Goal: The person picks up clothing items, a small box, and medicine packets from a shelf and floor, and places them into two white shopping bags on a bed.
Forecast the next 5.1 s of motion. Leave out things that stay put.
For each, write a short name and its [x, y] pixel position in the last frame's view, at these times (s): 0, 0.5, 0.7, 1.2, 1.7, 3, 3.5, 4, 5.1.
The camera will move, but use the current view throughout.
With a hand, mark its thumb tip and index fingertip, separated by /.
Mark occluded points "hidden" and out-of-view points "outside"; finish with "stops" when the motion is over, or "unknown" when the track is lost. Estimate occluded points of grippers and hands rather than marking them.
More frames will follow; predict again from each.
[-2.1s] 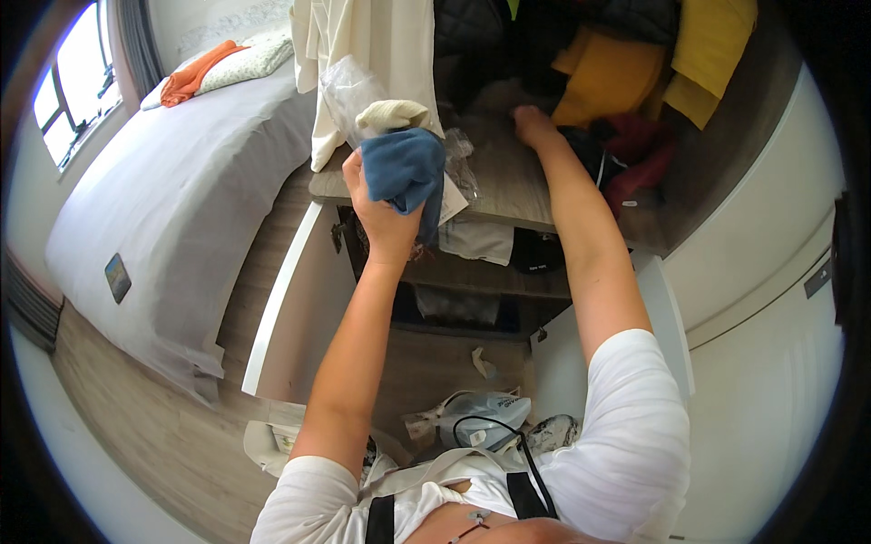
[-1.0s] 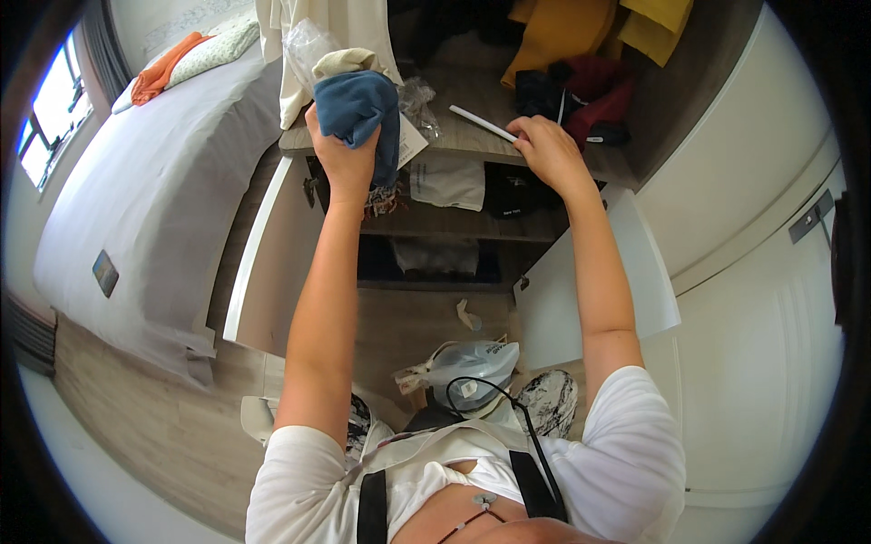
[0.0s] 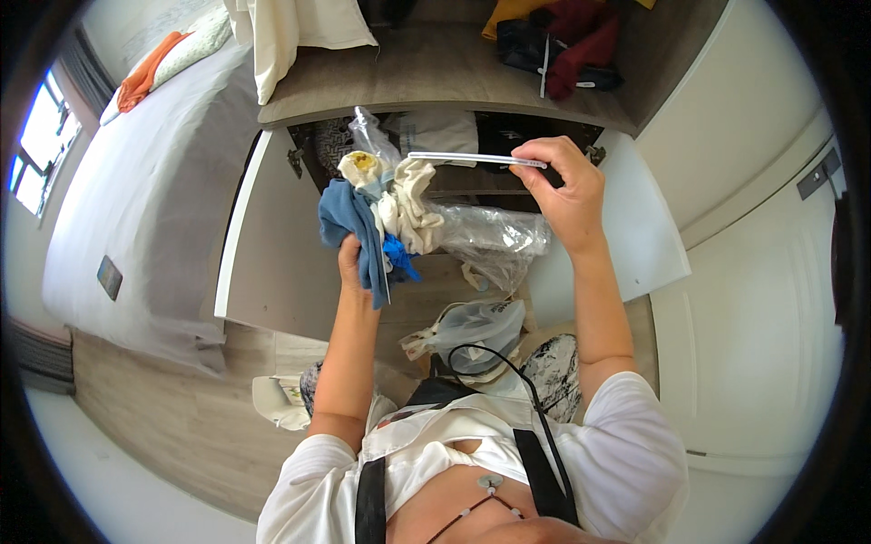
blue cloth: [347, 220] [361, 250] [366, 244] [341, 272] [352, 260] [457, 246] [464, 231] [490, 167] [434, 41]
bundle of cream socks, clear wrappers and tag: [408, 211] [415, 248] [413, 246] [377, 272] [391, 253] [411, 192] [399, 177] [362, 144] [307, 81]
thin white plastic stick: [476, 158] [434, 229] [430, 232] [419, 238] [411, 243] hidden hidden hidden [347, 61]
small cream sock with yellow and blue pattern: [361, 167] [352, 199] [349, 202] [312, 241] [330, 228] [378, 199] [379, 198] [317, 194] [380, 313]
left hand: [352, 227]/[372, 205] [373, 255]/[375, 214] [380, 245]/[383, 221] [354, 272]/[355, 268] [362, 261]/[364, 251] [417, 200]/[425, 194] [406, 191]/[405, 178] [346, 145]/[346, 133] [290, 76]/[297, 77]
right hand: [519, 166]/[526, 154] [441, 234]/[433, 226] [443, 230]/[436, 222] [492, 286]/[491, 282] [492, 266]/[489, 262] [471, 196]/[449, 205] [497, 182]/[470, 180] [555, 148]/[544, 111] [430, 38]/[428, 26]

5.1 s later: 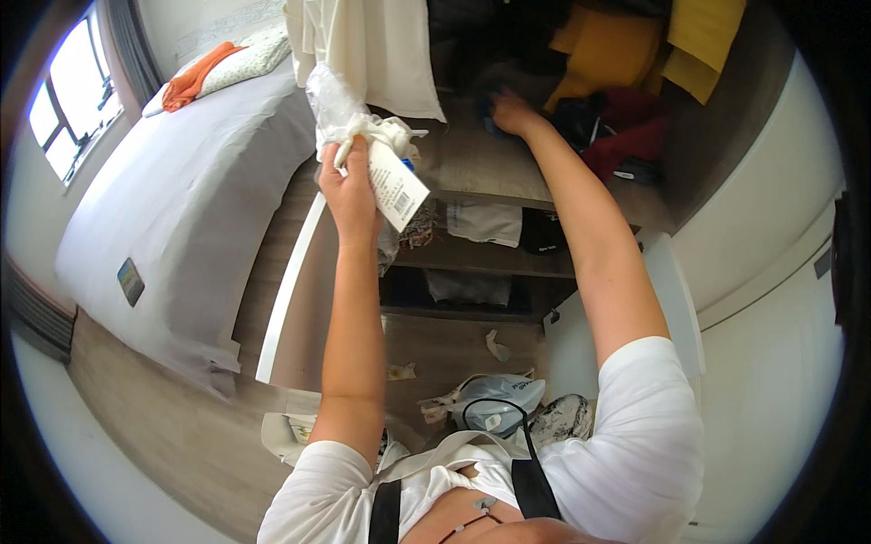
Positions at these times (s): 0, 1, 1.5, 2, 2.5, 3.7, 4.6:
blue cloth: [490, 112] [407, 159] [430, 172] [645, 294] [627, 320] [495, 401] [547, 425]
bundle of cream socks, clear wrappers and tag: [374, 147] [367, 304] [277, 341] [173, 410] [211, 341] [400, 257] [458, 211]
thin white plastic stick: [416, 133] [411, 270] [328, 299] [159, 417] [187, 340] [400, 255] [491, 224]
white cabinet door with black handle: [299, 306] [299, 306] [299, 306] [299, 306] [335, 290] [450, 308] [447, 262]
left hand: [357, 139]/[364, 140] [314, 302]/[317, 275] [208, 334]/[228, 312] [148, 379]/[167, 329] [209, 316]/[217, 293] [401, 229]/[431, 218] [440, 170]/[461, 177]
right hand: [487, 108]/[485, 94] [412, 155]/[399, 138] [479, 196]/[441, 187] [659, 319]/[671, 292] [643, 341]/[658, 309] [490, 395]/[480, 393] [555, 418]/[557, 418]

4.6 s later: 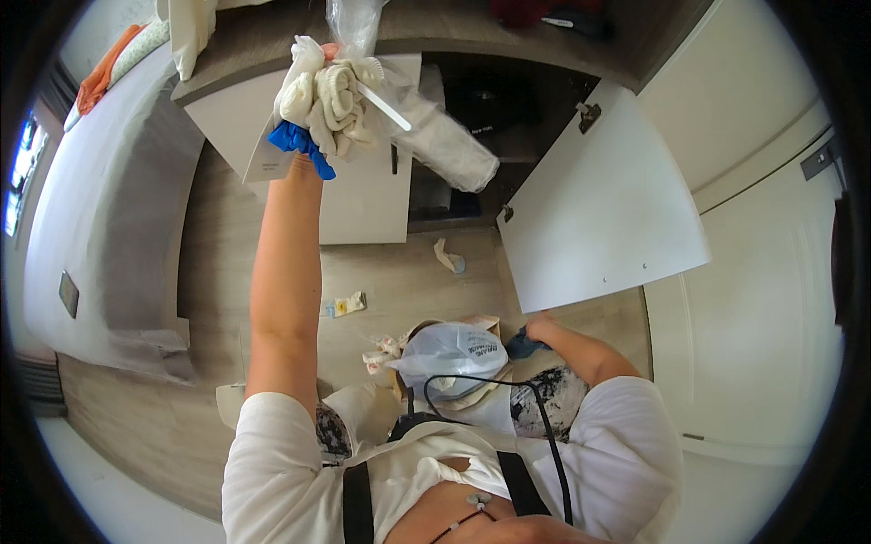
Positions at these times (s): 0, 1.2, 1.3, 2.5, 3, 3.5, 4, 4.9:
blue cloth: [524, 343] [447, 257] [448, 252] [459, 299] [391, 335] [398, 291] [451, 301] hidden
bundle of cream socks, clear wrappers and tag: [333, 102] [296, 236] [297, 236] [307, 319] [314, 345] [289, 333] [270, 307] [259, 378]
thin white plastic stick: [384, 107] [334, 226] [335, 228] [322, 298] [330, 324] hidden hidden hidden
white cabinet door with black handle: [347, 177] [362, 166] stops
white cabinet door with black handle: [602, 211] [508, 130] [505, 127] [489, 155] stops
small cream sock with pale blue patch: [449, 257] hidden hidden [439, 250] [368, 306] [383, 264] [426, 288] hidden
small cream sock with yellow and blue pattern: [344, 305] [344, 305] [344, 305] [344, 305] [350, 314] [370, 263] [419, 277] hidden
white shopping bag containing boxes: [231, 404] [231, 404] [231, 404] [231, 404] [231, 404] [231, 404] [231, 404] [287, 404]
left hand: [296, 55]/[328, 57] [271, 215]/[291, 204] [273, 215]/[293, 204] [288, 310]/[295, 305] [298, 338]/[302, 337] [279, 319]/[282, 318] [267, 294]/[260, 291] [287, 388]/[284, 382]
right hand: [532, 334]/[534, 333] [443, 235]/[433, 232] [441, 231]/[431, 227] [441, 282]/[432, 261] [377, 324]/[363, 306] [392, 270]/[384, 267] [437, 285]/[423, 290] [457, 325]/[450, 311]

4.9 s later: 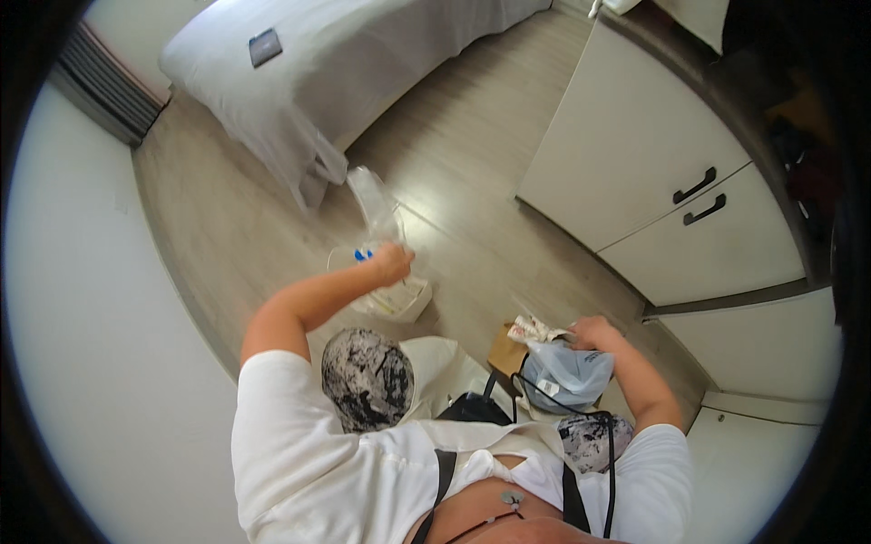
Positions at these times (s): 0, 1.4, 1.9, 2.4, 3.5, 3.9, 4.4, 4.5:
bundle of cream socks, clear wrappers and tag: [378, 245] [383, 253] [346, 215] [219, 162] outside outside outside outside
white shopping bag containing boxes: [388, 290] [447, 241] [431, 157] [295, 60] hidden hidden outside outside
left hand: [396, 274]/[398, 267] [414, 223]/[417, 219] [383, 168]/[393, 163] [274, 91]/[296, 103] outside outside outside outside

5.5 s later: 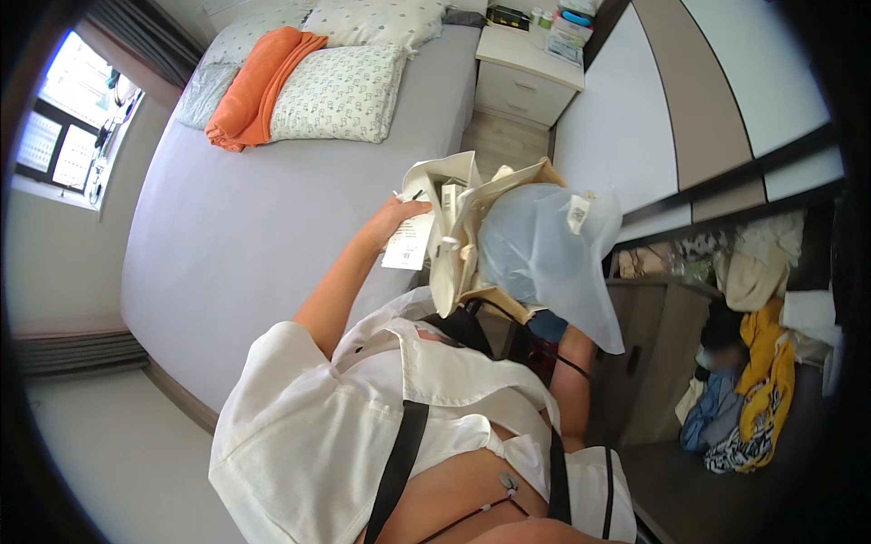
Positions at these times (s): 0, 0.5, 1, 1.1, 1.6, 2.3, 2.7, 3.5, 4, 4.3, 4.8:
blue cloth: hidden hidden hidden hidden [395, 263] [464, 239] [504, 179] [484, 42] [444, 14] [443, 10] [441, 21]
bundle of cream socks, clear wrappers and tag: [408, 239] [290, 239] [249, 259] [251, 259] [276, 247] [326, 209] [340, 163] [364, 95] [371, 61] [391, 53] [406, 84]
white shopping bag containing boxes: [442, 211] [312, 212] [262, 232] [263, 235] [288, 222] [344, 180] [356, 135] [360, 65] [353, 39] [374, 35] [389, 65]
brown paper bag with plastic-wrapped blue cap: hidden hidden hidden hidden [352, 218] [421, 182] [445, 130] [420, 22] [387, 9] [390, 15] [395, 37]
left hand: [425, 203]/[428, 200] [299, 209]/[304, 205] [251, 234]/[259, 233] [253, 234]/[260, 233] [280, 221]/[286, 217] [335, 178]/[340, 175] [343, 128]/[347, 132] [349, 73]/[354, 80] [349, 50]/[352, 56] [364, 47]/[370, 53] [379, 79]/[378, 86]

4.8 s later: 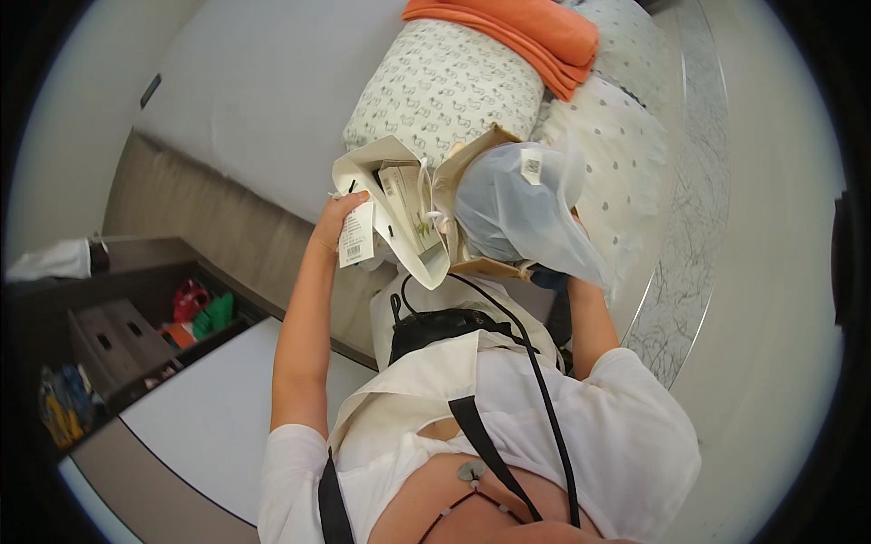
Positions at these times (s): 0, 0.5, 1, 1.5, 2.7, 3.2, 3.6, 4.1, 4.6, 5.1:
blue cloth: [547, 277] [553, 306] [541, 305] [536, 266] [589, 240] [532, 147] [526, 158] [525, 149] outside [614, 69]
bundle of cream socks, clear wrappers and tag: [357, 234] [349, 252] [343, 243] [343, 235] [333, 246] [318, 231] [278, 203] [295, 204] [275, 212] [292, 193]
thin white plastic stick: hidden hidden hidden hidden [362, 236] [345, 227] [293, 198] [317, 196] [291, 196] [317, 175]
brown paper bag with plastic-wrapped blue cap: [510, 204] [513, 222] [505, 228] [493, 203] [498, 239] stops
folded white patterned quilt: [446, 88] [446, 88] [446, 88] [446, 88] [446, 88] [446, 88] [446, 88] [443, 95] [435, 47] [555, 15]
left hand: [364, 193]/[373, 188] [353, 215]/[365, 216] [346, 207]/[356, 208] [350, 198]/[360, 197] [308, 215]/[321, 221] [281, 200]/[299, 213] [245, 185]/[260, 192] [261, 184]/[277, 187] [245, 199]/[262, 195] [255, 173]/[277, 175]
right hand: [573, 202]/[559, 193] [562, 233]/[549, 228] [549, 240]/[535, 236] [526, 214]/[513, 212] [620, 200]/[601, 189] [539, 107]/[523, 120] [523, 121]/[514, 135] [515, 110]/[508, 122] outside [633, 65]/[618, 59]

